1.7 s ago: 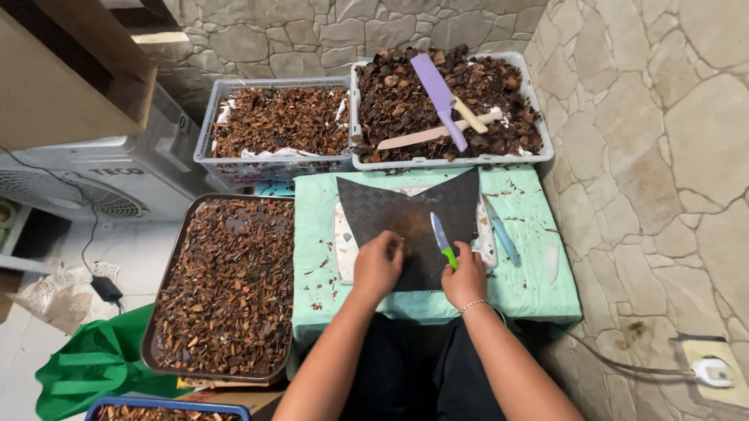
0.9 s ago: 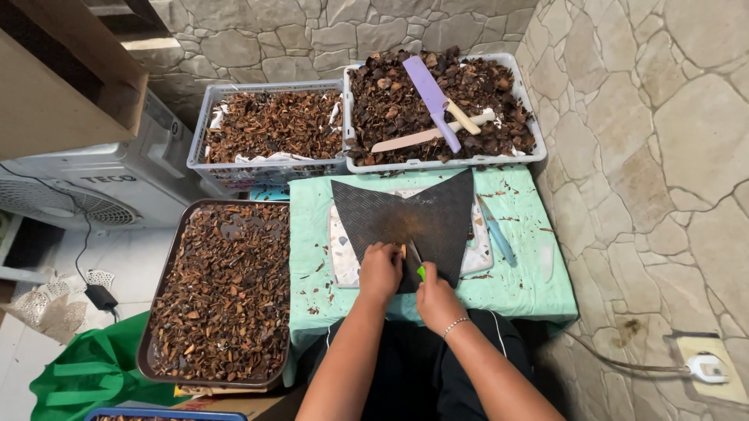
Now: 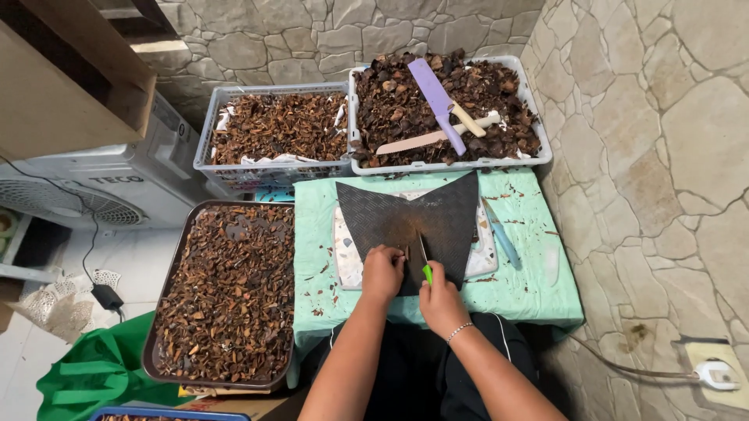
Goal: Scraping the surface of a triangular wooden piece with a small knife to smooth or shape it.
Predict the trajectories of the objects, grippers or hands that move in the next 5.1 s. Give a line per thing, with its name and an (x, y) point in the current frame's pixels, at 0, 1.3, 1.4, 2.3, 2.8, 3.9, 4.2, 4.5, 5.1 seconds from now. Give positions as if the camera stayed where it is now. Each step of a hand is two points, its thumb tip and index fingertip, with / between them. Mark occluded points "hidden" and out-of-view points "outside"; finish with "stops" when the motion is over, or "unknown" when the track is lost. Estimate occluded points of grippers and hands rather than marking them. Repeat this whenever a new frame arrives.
right hand: (427, 285)/(427, 267) (420, 288)/(425, 280) (420, 287)/(424, 282) (420, 289)/(423, 283) (420, 289)/(423, 284) (419, 287)/(424, 277) stops

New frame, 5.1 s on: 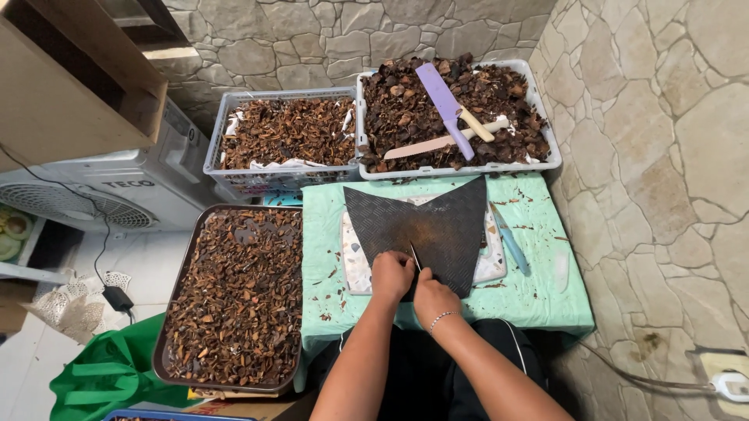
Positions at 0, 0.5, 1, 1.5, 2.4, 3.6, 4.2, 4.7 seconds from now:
small green-handled knife: (418, 263) (421, 272) (426, 277) (427, 281) (435, 277) (426, 282) stops
small pale wood chip: hidden hidden hidden (416, 260) (434, 249) stops
right hand: (427, 288)/(429, 281) (433, 300)/(432, 288) (444, 316)/(436, 306) (434, 304)/(440, 307) (436, 296)/(443, 301) (429, 302)/(436, 306) stops

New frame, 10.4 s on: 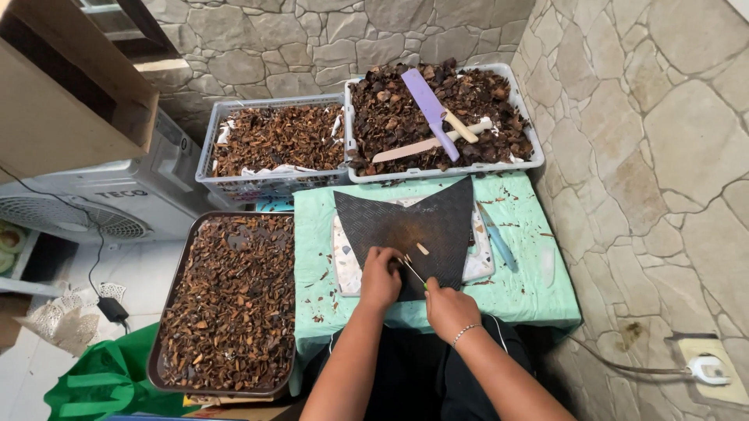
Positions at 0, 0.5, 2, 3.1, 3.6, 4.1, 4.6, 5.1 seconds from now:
small green-handled knife: (419, 277) (419, 277) (439, 248) (433, 255) (421, 267) (418, 271) stops
small pale wood chip: (423, 248) (423, 248) (423, 248) (423, 248) (409, 258) stops
right hand: (428, 296)/(432, 287) (427, 295)/(432, 286) (438, 274)/(450, 259) (446, 281)/(443, 266) (437, 293)/(433, 278) (425, 296)/(424, 285) (421, 290)/(429, 292) (420, 290)/(428, 295)

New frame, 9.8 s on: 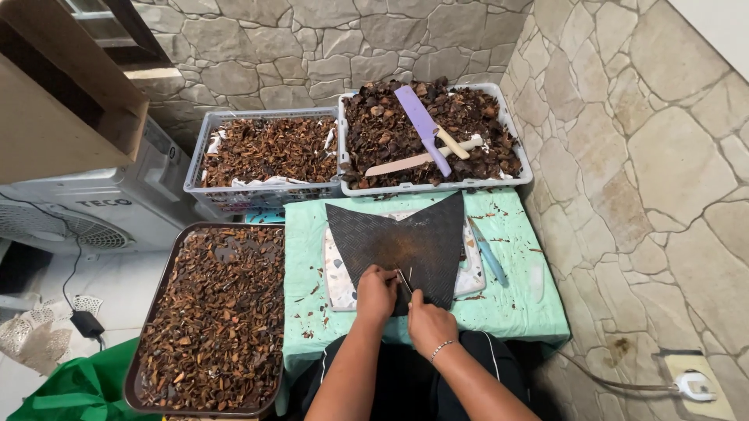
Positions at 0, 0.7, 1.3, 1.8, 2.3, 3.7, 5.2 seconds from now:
small green-handled knife: (407, 287) (409, 288) (409, 289) (407, 288) (406, 288) (424, 265) (422, 270)
small pale wood chip: (398, 276) (399, 277) (399, 276) (399, 276) (399, 277) (397, 274) outside
left hand: (396, 278)/(396, 272) (395, 278)/(396, 272) (395, 278)/(395, 276) (393, 280)/(396, 279) (392, 281)/(396, 280) (399, 281)/(393, 281) outside
right hand: (411, 307)/(418, 308) (412, 308)/(419, 309) (411, 308)/(419, 309) (419, 315)/(417, 310) (415, 312)/(417, 309) (424, 297)/(433, 273) (424, 297)/(436, 278)

